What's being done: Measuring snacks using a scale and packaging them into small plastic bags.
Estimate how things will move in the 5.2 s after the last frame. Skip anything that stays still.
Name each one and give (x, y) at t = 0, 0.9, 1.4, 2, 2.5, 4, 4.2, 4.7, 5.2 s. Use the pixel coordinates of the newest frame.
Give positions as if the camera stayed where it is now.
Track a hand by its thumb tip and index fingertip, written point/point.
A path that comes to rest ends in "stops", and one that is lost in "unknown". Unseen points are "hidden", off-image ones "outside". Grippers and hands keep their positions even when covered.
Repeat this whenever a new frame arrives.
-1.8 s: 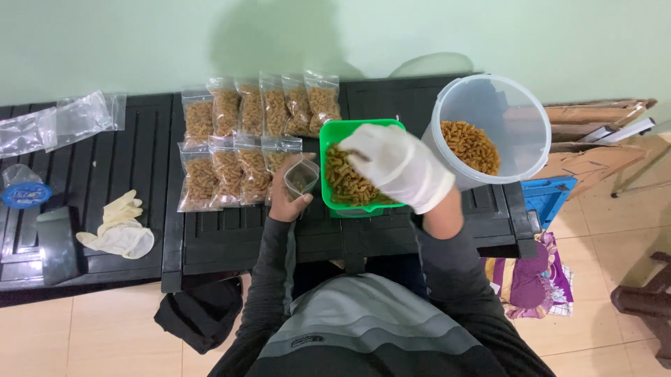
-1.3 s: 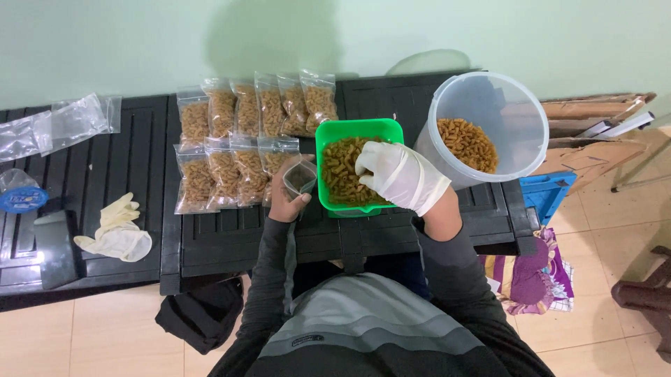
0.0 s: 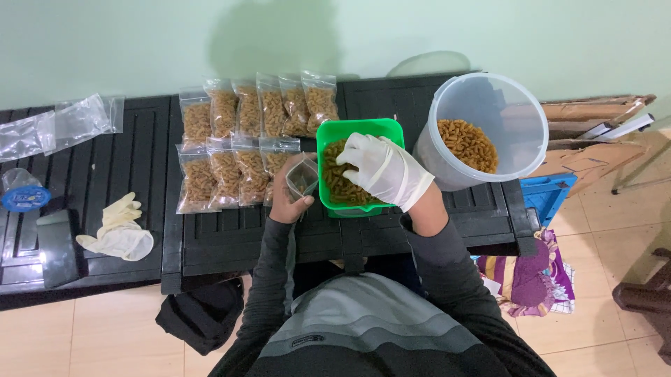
right hand: (339, 176)/(342, 167) (342, 162)/(344, 159) (321, 161)/(317, 158) (344, 175)/(348, 165) (357, 171)/(360, 162) (357, 161)/(360, 155) (346, 156)/(343, 147) (330, 150)/(325, 148) (341, 165)/(345, 158)

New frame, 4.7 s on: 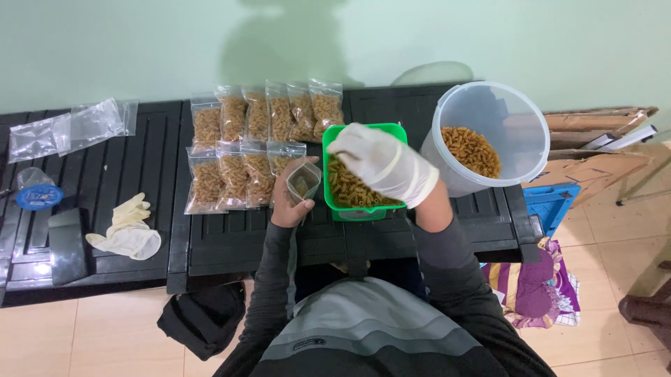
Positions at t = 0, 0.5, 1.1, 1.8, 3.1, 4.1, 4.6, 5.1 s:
right hand: (337, 153)/(332, 151) (346, 169)/(351, 161) (313, 174)/(315, 167) (349, 174)/(345, 160) (361, 164)/(362, 155) (339, 164)/(335, 153) (335, 166)/(331, 158) (357, 174)/(364, 164)

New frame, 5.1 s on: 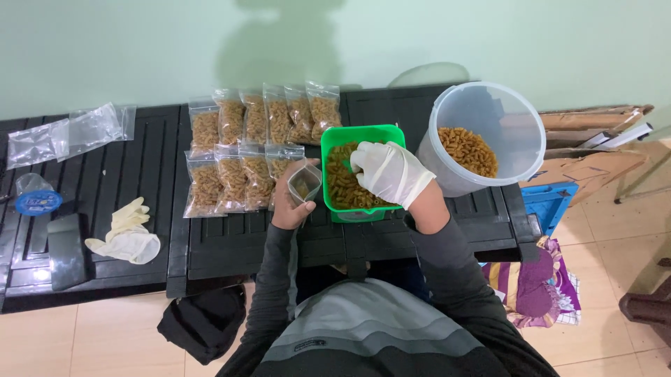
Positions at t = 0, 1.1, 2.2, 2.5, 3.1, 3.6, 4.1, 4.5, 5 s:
right hand: (355, 175)/(362, 165) (348, 168)/(346, 157) (344, 157)/(341, 152) (308, 176)/(299, 174) (351, 170)/(358, 164) (328, 167)/(331, 162) (349, 160)/(351, 157) (352, 171)/(351, 166) (347, 162)/(347, 156)

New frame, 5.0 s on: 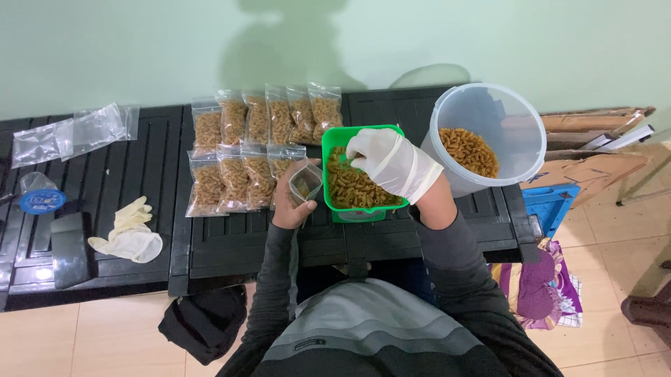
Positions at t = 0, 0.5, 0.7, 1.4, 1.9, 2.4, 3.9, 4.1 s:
right hand: (349, 162)/(350, 156) (316, 165)/(311, 165) (350, 163)/(342, 156) (355, 171)/(353, 164) (306, 177)/(300, 176) (346, 162)/(336, 153) (339, 157)/(338, 148) (347, 165)/(341, 151)

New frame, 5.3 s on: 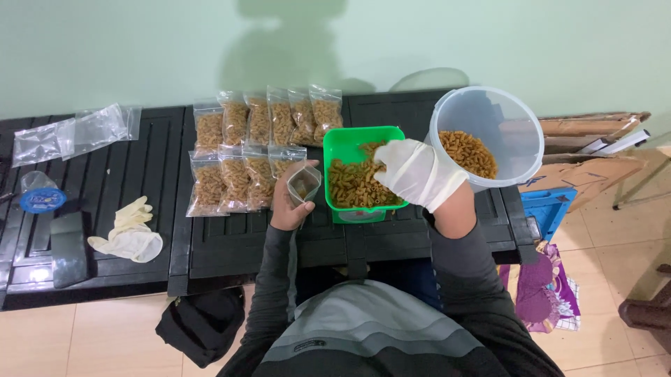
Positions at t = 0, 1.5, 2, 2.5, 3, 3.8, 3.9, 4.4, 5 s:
right hand: (362, 162)/(357, 161) (360, 169)/(362, 156) (364, 175)/(360, 169) (325, 165)/(322, 165) (347, 163)/(343, 151) (349, 156)/(354, 157) (347, 152)/(354, 155) (330, 161)/(323, 160) (352, 176)/(352, 161)

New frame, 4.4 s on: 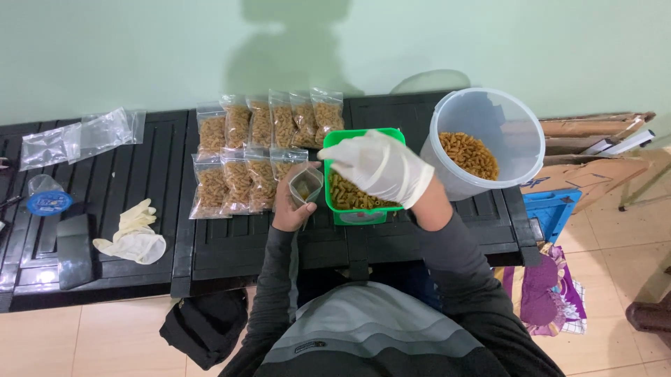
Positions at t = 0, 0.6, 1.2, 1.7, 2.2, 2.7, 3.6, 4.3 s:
right hand: (331, 162)/(323, 161) (353, 178)/(353, 163) (318, 173)/(319, 166) (356, 174)/(359, 158) (357, 172)/(360, 159) (320, 165)/(326, 168) (346, 175)/(350, 165) (308, 173)/(315, 173)

